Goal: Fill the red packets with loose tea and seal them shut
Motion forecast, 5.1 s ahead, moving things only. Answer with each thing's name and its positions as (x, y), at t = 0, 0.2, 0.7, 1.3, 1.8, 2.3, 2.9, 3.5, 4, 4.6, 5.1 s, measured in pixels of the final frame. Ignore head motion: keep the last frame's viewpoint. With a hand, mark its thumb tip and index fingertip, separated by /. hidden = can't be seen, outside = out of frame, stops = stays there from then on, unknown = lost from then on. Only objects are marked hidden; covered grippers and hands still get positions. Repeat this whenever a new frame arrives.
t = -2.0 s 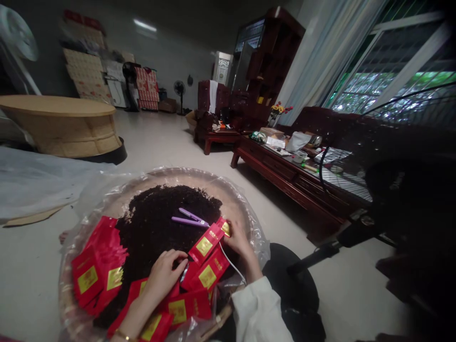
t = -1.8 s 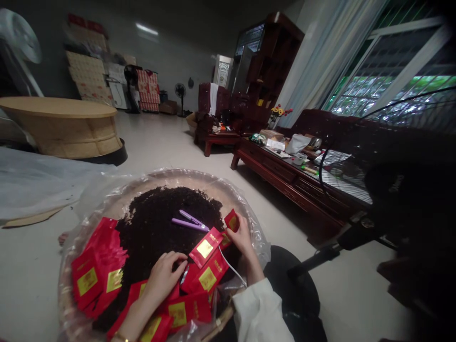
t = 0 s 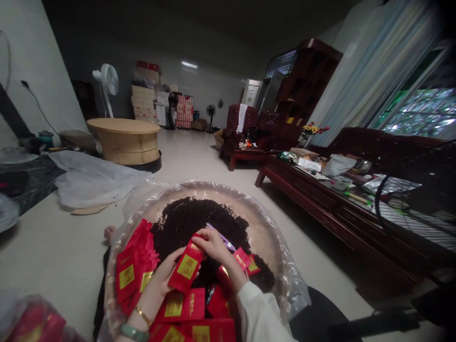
red packet with gold label: (187, 266) (184, 268) (180, 262) (181, 263) (180, 267) (180, 263) (182, 266) (180, 260) stops
left hand: (189, 247)/(197, 248) (190, 244)/(197, 247) (181, 245)/(185, 238) (183, 245)/(191, 245) (186, 246)/(193, 246) (180, 249)/(187, 243) (185, 248)/(196, 251) (181, 248)/(188, 248) stops
right hand: (192, 238)/(193, 244) (188, 239)/(189, 243) (187, 272)/(185, 261) (203, 241)/(199, 237) (188, 238)/(185, 234) (186, 239)/(190, 246) (187, 237)/(189, 243) (200, 223)/(195, 225) (193, 276)/(185, 263) (194, 235)/(187, 231) (186, 233)/(179, 220)

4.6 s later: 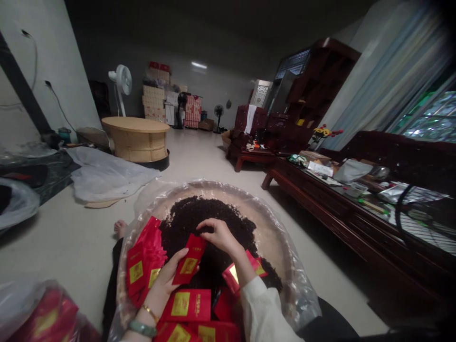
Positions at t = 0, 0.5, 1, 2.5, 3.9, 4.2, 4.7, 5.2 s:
purple heat sealer: (230, 239) (230, 239) (230, 239) (230, 239) (207, 242) (206, 243) (202, 250) (203, 249)
red packet with gold label: (190, 261) (188, 261) (187, 263) (198, 260) (194, 266) (195, 269) (191, 279) (191, 279)
right hand: (203, 234)/(196, 230) (196, 232)/(188, 219) (189, 245)/(192, 243) (198, 237)/(199, 242) (210, 245)/(205, 239) (209, 247)/(203, 244) (204, 251)/(200, 247) (205, 251)/(201, 247)

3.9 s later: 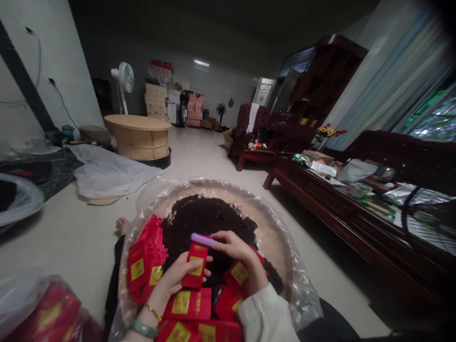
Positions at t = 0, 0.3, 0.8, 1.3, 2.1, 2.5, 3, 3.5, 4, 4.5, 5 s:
red packet with gold label: (195, 265) (196, 268) (192, 277) (192, 278) (191, 283) (191, 283) (208, 256) (224, 255) (266, 291) (263, 285) (263, 285)
left hand: (205, 260)/(206, 253) (200, 248)/(203, 249) (205, 254)/(204, 244) (203, 252)/(204, 253) (198, 247)/(202, 249) (198, 245)/(204, 253) (207, 265)/(209, 263) (209, 274)/(213, 270) (212, 278)/(215, 274) (212, 280)/(215, 275) (199, 298)/(201, 293)
right hand: (211, 244)/(206, 238) (210, 245)/(205, 243) (205, 250)/(201, 246) (206, 249)/(202, 246) (195, 249)/(196, 251) (195, 250)/(195, 254) (219, 231)/(222, 239) (233, 231)/(237, 241) (270, 262)/(276, 273) (230, 274)/(227, 278) (215, 289)/(215, 294)

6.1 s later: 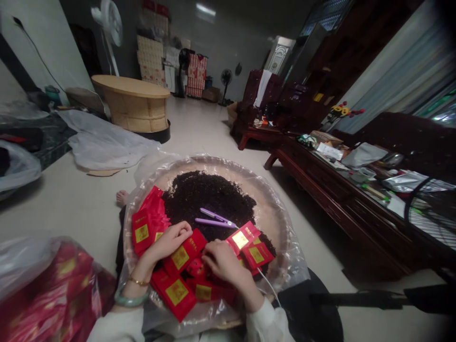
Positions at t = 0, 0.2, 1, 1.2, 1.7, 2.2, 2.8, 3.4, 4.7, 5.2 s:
red packet with gold label: (200, 268) (210, 260) (211, 244) (214, 241) (201, 241) (199, 259) (211, 257) (216, 260) (210, 254) (224, 248)
red packet with gold label: (183, 255) (183, 257) (180, 267) stops
left hand: (192, 232)/(189, 237) (192, 233)/(188, 239) (201, 237)/(204, 239) (199, 241)/(201, 240) (180, 241)/(186, 239) (180, 247)/(191, 250) (185, 264)/(199, 259) (186, 261)/(194, 280) (190, 238)/(199, 227) (200, 250)/(208, 237)
right hand: (204, 259)/(203, 262) (217, 248)/(218, 251) (226, 229)/(229, 235) (228, 228)/(232, 235) (222, 233)/(222, 237) (210, 247)/(208, 247) (218, 240)/(209, 236) (223, 237)/(226, 234) (222, 237)/(209, 241) (233, 232)/(223, 230)

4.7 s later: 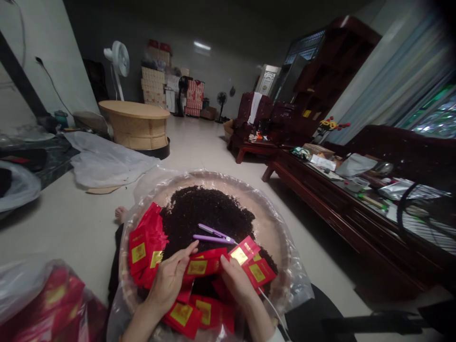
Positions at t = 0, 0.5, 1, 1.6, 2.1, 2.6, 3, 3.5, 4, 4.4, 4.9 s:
red packet with gold label: (203, 264) (215, 259) (209, 268) (204, 269) (202, 254) (206, 242) (204, 236) (190, 237) (194, 236) (198, 239) (199, 245)
left hand: (188, 255)/(197, 243) (198, 267)/(206, 254) (193, 265)/(204, 256) (188, 255)/(188, 270) (183, 243)/(181, 263) (198, 254)/(196, 260) (190, 240)/(186, 249) (190, 240)/(184, 240) (188, 233)/(187, 241) (188, 236)/(186, 232) (199, 246)/(197, 245)
right hand: (220, 253)/(208, 258) (231, 248)/(222, 246) (223, 255)/(213, 258) (217, 259)/(208, 267) (213, 248)/(209, 252) (216, 220)/(217, 231) (218, 222)/(222, 235) (209, 230)/(210, 226) (209, 230)/(208, 237) (214, 228)/(210, 228) (211, 230)/(206, 231)

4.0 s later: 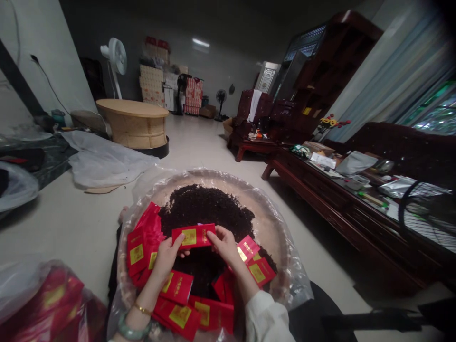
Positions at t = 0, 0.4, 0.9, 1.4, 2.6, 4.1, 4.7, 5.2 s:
red packet with gold label: (192, 237) (197, 239) (198, 245) (185, 267) (183, 257) stops
left hand: (186, 233)/(186, 242) (186, 236)/(185, 232) (198, 247)/(196, 245) (187, 241)/(200, 264) (183, 234)/(195, 240) (187, 237)/(194, 240) stops
right hand: (208, 230)/(207, 236) (213, 228)/(209, 228) (209, 230)/(204, 231) (197, 239)/(191, 241) (203, 284)/(199, 257) (194, 236)/(184, 235) (193, 236)/(184, 234) (188, 232)/(183, 232)

